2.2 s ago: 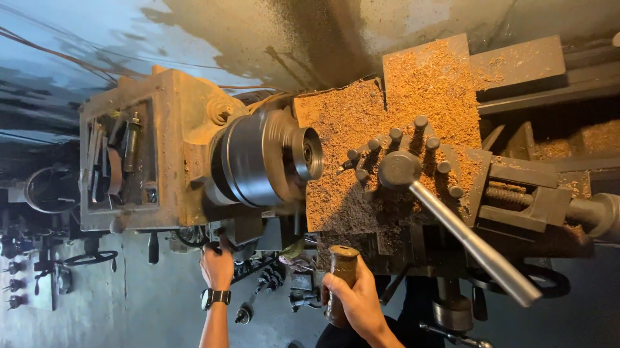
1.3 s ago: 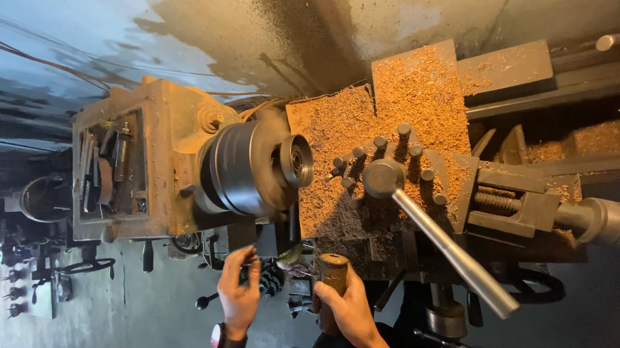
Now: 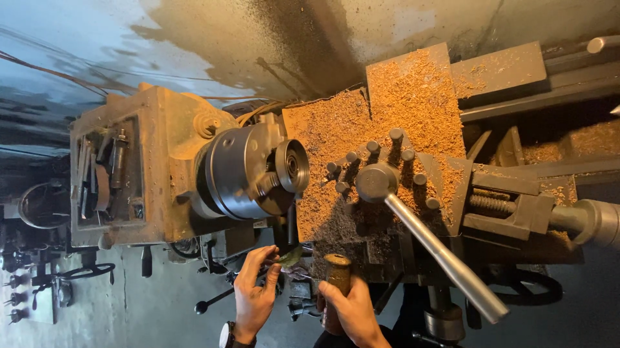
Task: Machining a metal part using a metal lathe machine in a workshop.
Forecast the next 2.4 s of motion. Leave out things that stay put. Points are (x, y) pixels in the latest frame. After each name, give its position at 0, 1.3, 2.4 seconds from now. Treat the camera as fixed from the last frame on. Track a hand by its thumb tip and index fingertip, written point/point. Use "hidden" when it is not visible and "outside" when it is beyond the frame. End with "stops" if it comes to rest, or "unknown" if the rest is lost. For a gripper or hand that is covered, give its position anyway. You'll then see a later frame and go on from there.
rusty metal cylinder: (335, 290) (395, 317) hidden
left hand: (279, 262)/(274, 247) (271, 214)/(258, 202) (294, 225)/(274, 209)
right hand: (321, 283)/(321, 284) (386, 308)/(390, 301) (503, 268)/(512, 262)

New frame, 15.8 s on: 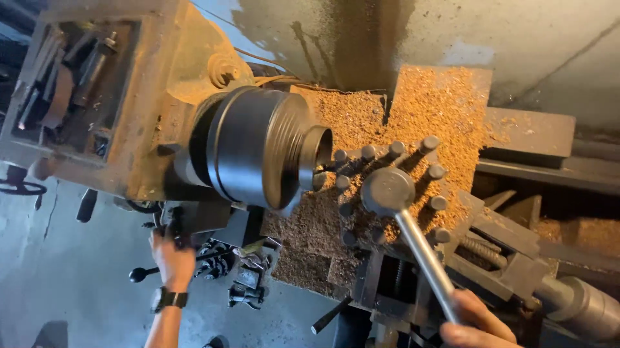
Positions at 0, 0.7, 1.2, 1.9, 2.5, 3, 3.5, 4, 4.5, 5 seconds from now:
long-handled steel chuck key: hidden hidden hidden hidden hidden hidden (239, 297) (175, 313) (210, 285) (240, 142)
left hand: (188, 231)/(177, 218) (180, 236)/(166, 219) (271, 283)/(266, 262) (295, 286)/(289, 260) (268, 307)/(267, 293) (307, 221)/(306, 228) (237, 302)/(226, 291) (178, 304)/(175, 297) (221, 259)/(222, 266) (209, 130)/(209, 109)
right hand: (456, 345)/(459, 330) (448, 337)/(462, 329) (447, 340)/(458, 322) (453, 341)/(458, 325) (503, 307)/(513, 290) unknown

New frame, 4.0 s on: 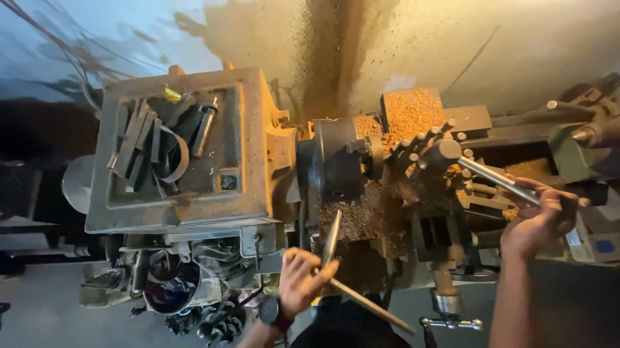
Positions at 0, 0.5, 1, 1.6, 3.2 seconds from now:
long-handled steel chuck key: (334, 278) (349, 251) (378, 136) (364, 131) (389, 230)
left hand: (327, 276)/(335, 263) (346, 233)/(353, 234) (358, 134)/(353, 123) (344, 142)/(321, 108) (428, 236)/(419, 188)
right hand: (552, 189)/(554, 191) (545, 201)/(541, 198) (543, 193)/(541, 184) (492, 78)/(510, 59) (374, 248)/(379, 237)

